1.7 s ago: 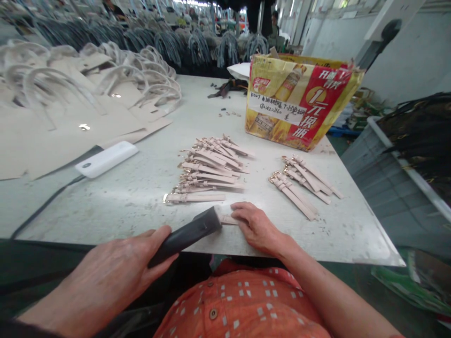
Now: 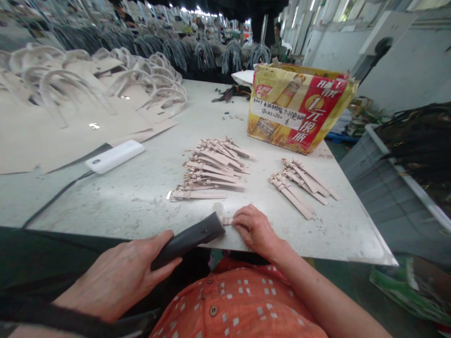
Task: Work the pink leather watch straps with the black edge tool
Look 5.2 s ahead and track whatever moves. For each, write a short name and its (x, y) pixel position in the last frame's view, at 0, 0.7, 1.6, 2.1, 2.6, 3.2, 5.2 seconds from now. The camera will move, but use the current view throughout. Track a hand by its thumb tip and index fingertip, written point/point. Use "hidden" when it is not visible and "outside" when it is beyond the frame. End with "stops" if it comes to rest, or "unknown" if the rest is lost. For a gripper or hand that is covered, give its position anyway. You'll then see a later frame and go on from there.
black handheld edge tool: (190, 238) (190, 224) (189, 230) (190, 233) (188, 234) (185, 236) hidden
left hand: (173, 254)/(169, 253) (179, 239)/(174, 237) (172, 244)/(168, 245) (171, 247)/(168, 248) (168, 249)/(168, 248) (166, 250)/(165, 249) unknown
right hand: (235, 224)/(230, 231) (239, 223)/(234, 228) (233, 221)/(225, 222) stops

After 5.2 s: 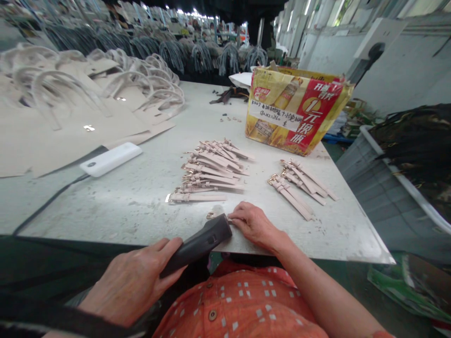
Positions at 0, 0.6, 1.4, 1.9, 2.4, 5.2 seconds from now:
black handheld edge tool: hidden (196, 245) (207, 242) (195, 246) (181, 236) hidden
right hand: (231, 221)/(225, 225) (234, 220)/(225, 224) (240, 221)/(222, 208) (240, 219)/(223, 208) (228, 231)/(227, 225) (232, 128)/(233, 124)

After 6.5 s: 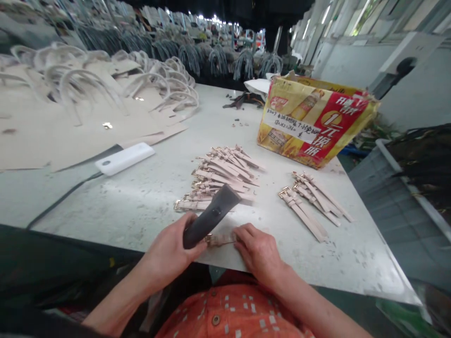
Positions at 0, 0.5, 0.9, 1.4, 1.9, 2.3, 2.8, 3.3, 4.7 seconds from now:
black handheld edge tool: (210, 216) (229, 221) (210, 219) (206, 227) (207, 230) (213, 232) (218, 232) (216, 229) (200, 227)
pink leather strap with buckle: (227, 239) (227, 247) (225, 234) (224, 247) (223, 251) (228, 258) (232, 256) (233, 254) (219, 253)
small pink keeper loop: hidden hidden (265, 227) (259, 233) (255, 239) (234, 258) (212, 267) (213, 266) (258, 238)
left hand: (206, 240)/(201, 230) (220, 241)/(214, 238) (203, 245)/(201, 233) (197, 261)/(199, 250) (196, 264)/(196, 252) (203, 267)/(201, 252) (206, 269)/(204, 252) (205, 271)/(206, 246) (191, 265)/(188, 253)
right hand: (238, 243)/(229, 237) (234, 246)/(226, 245) (264, 234)/(260, 223) (255, 244)/(255, 228) (251, 252)/(249, 234) (230, 276)/(230, 251) (207, 288)/(213, 260) (207, 288)/(212, 256) (255, 250)/(260, 234)

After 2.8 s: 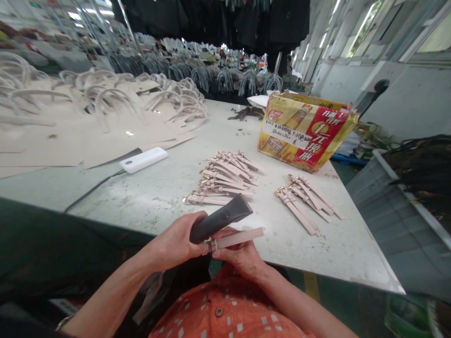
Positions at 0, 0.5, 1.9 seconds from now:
black handheld edge tool: (220, 219) (218, 216) (205, 214)
pink leather strap with buckle: (231, 239) (232, 238) (221, 236)
small pink keeper loop: (214, 245) (215, 244) (254, 224)
left hand: (209, 247)/(208, 235) (208, 248)/(209, 231) (197, 243)/(195, 235)
right hand: (209, 259)/(215, 241) (210, 258)/(214, 239) (251, 232)/(256, 223)

